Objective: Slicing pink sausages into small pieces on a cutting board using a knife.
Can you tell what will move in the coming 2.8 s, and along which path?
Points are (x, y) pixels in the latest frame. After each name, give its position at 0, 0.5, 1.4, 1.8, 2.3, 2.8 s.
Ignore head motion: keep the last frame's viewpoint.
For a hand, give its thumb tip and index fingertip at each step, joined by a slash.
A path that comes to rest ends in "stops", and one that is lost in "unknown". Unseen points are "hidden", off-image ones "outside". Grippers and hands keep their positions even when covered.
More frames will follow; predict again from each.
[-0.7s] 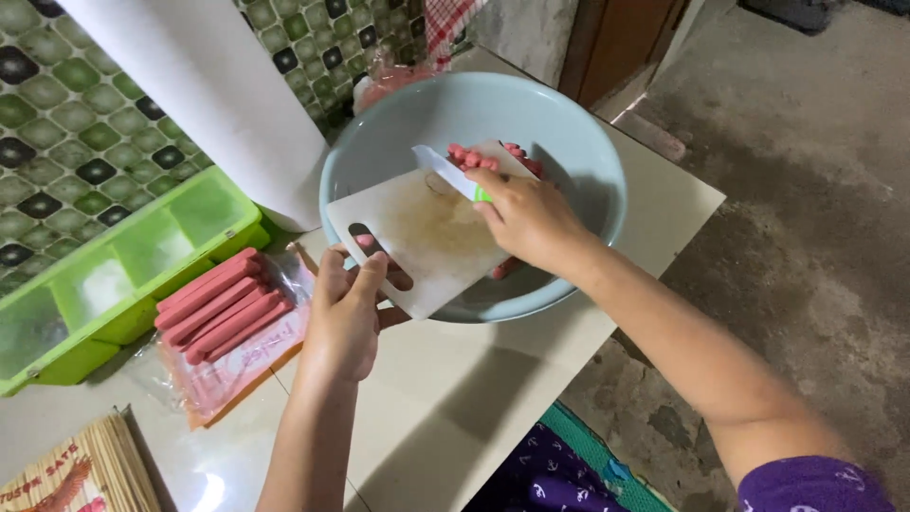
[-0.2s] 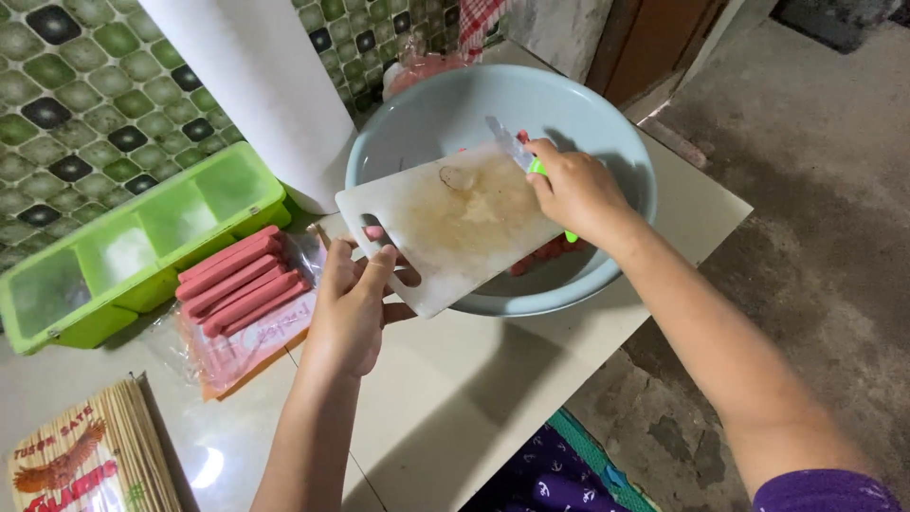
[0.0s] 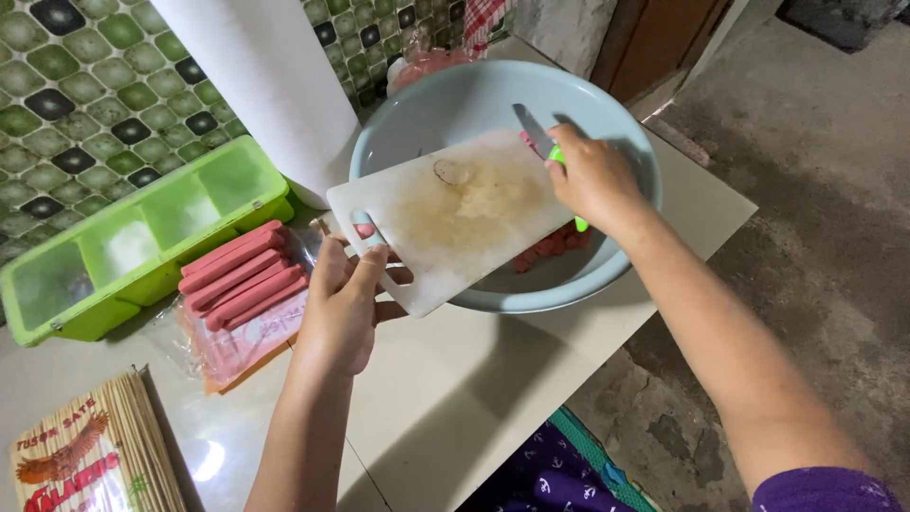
white plastic cutting board: (452, 216) (397, 256) (282, 405) (307, 402) (320, 411) (317, 411)
knife with green handle: (555, 155) (535, 153) (328, 343) (351, 346) (353, 354) (356, 356)
left hand: (376, 246)/(375, 229) (276, 315)/(284, 294) (190, 471)/(194, 447) (215, 456)/(223, 445) (214, 460)/(188, 478) (218, 483)/(179, 461)
right hand: (552, 166)/(552, 137) (538, 160)/(533, 125) (333, 354)/(307, 330) (355, 355)/(337, 335) (360, 363)/(341, 344) (362, 371)/(341, 341)

